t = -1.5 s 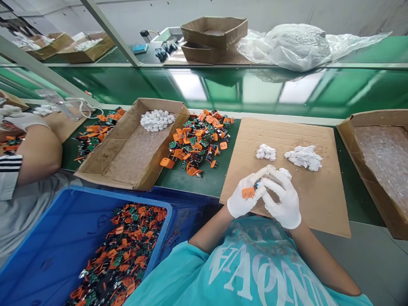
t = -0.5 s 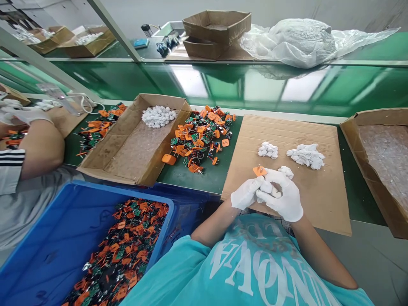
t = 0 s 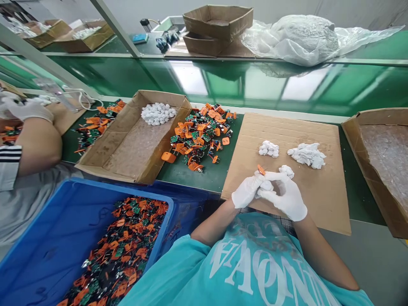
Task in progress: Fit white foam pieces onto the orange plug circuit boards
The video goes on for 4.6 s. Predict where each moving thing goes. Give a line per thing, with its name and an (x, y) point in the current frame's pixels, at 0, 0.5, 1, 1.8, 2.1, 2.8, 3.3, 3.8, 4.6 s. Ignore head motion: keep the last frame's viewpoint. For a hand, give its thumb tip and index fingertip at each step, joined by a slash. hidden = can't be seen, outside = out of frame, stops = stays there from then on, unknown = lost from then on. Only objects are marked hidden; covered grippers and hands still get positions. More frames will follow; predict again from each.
orange plug circuit board: (261, 173) (263, 174) (260, 175) (256, 182) (260, 172) (256, 173) (255, 180) (255, 176) (256, 171)
left hand: (263, 174)/(264, 191) (265, 174)/(265, 192) (261, 174)/(261, 194) (266, 175)/(269, 169) (263, 177)/(262, 192) (266, 174)/(268, 185) (269, 176)/(274, 174) (262, 175)/(260, 190) (261, 179)/(258, 187)
right hand: (258, 191)/(262, 177) (271, 177)/(265, 181) (261, 188)/(259, 177) (270, 184)/(263, 173) (267, 180)/(261, 178) (274, 180)/(266, 177) (270, 183)/(266, 176) (261, 187)/(261, 174) unknown

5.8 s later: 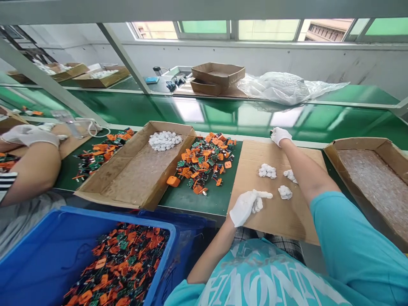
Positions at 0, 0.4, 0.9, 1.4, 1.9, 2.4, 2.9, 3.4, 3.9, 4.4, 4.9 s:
bunch of long white foam pieces: (290, 175) (290, 175) (290, 175) (290, 175) (290, 175) (290, 175) (290, 175) (305, 180) (302, 177) (298, 177) (299, 179)
left hand: (256, 188)/(270, 200) (261, 190)/(265, 186) (278, 200)/(279, 185) (283, 197)/(286, 188) (284, 195)/(286, 188) (281, 194)/(281, 186) (293, 192)/(295, 177) (303, 183)/(309, 170) (305, 181)/(299, 162) (289, 170)/(290, 157) (290, 173)/(294, 169)

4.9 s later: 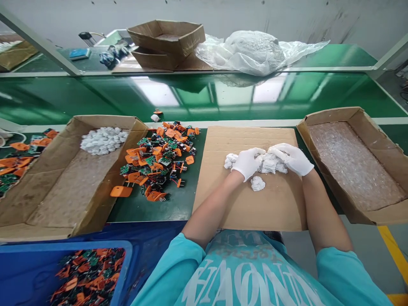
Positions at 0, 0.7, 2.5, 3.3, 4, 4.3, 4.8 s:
orange plug circuit board: hidden hidden hidden (199, 180) (242, 204) (241, 205) (244, 207)
left hand: (260, 159)/(265, 153) (257, 154)/(260, 153) (182, 177)/(175, 170) (199, 185)/(199, 174) (241, 196)/(245, 194) (236, 201)/(242, 194) (239, 203)/(239, 194)

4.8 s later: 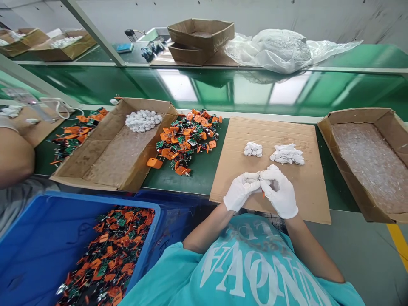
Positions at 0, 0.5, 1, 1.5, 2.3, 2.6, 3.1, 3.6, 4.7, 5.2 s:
orange plug circuit board: (263, 189) (257, 189) (260, 182) (251, 167) (255, 168) (254, 168) (258, 168) (260, 169) (247, 175) (247, 175)
left hand: (260, 182)/(258, 178) (261, 173)/(253, 187) (264, 187)/(257, 180) (257, 171)/(259, 182) (256, 170)/(256, 193) (255, 168)/(260, 194) (255, 171)/(264, 194) (253, 176)/(258, 198) (261, 183)/(255, 197) (252, 176)/(252, 193)
right hand: (263, 180)/(260, 176) (264, 191)/(258, 178) (267, 181)/(264, 170) (257, 183)/(257, 170) (262, 177)/(260, 175) (257, 186)/(256, 172) (257, 186)/(257, 177) unknown

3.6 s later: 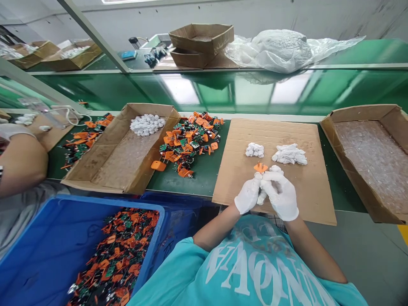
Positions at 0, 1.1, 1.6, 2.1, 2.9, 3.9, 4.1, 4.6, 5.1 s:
orange plug circuit board: (261, 170) (247, 176) (246, 175) (243, 171) (237, 181) (258, 93) (256, 94) (243, 99) (243, 99)
left hand: (255, 177)/(260, 199) (262, 184)/(257, 198) (254, 177)/(255, 194) (252, 175)/(258, 198) (266, 185)/(260, 189) (248, 165)/(258, 166) (248, 166)/(258, 167) (263, 177)/(265, 166) (272, 174)/(277, 169)

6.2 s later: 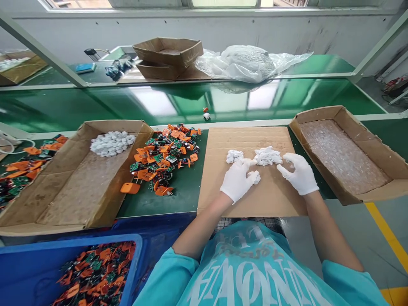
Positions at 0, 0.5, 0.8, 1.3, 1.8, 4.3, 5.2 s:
bunch of long white foam pieces: (268, 156) (275, 158) (276, 158) (274, 160) (281, 163) (265, 146) (268, 163)
left hand: (254, 172)/(255, 161) (272, 162)/(274, 146) (271, 162)/(272, 146) (270, 162)/(271, 146) (276, 165)/(283, 157) (271, 154)/(275, 140) (263, 165)/(275, 154)
right hand: (280, 166)/(282, 159) (279, 163)/(280, 164) (276, 165)/(278, 156) (276, 165)/(276, 160) (279, 168)/(279, 164) (280, 161)/(277, 156) (268, 169)/(269, 165)

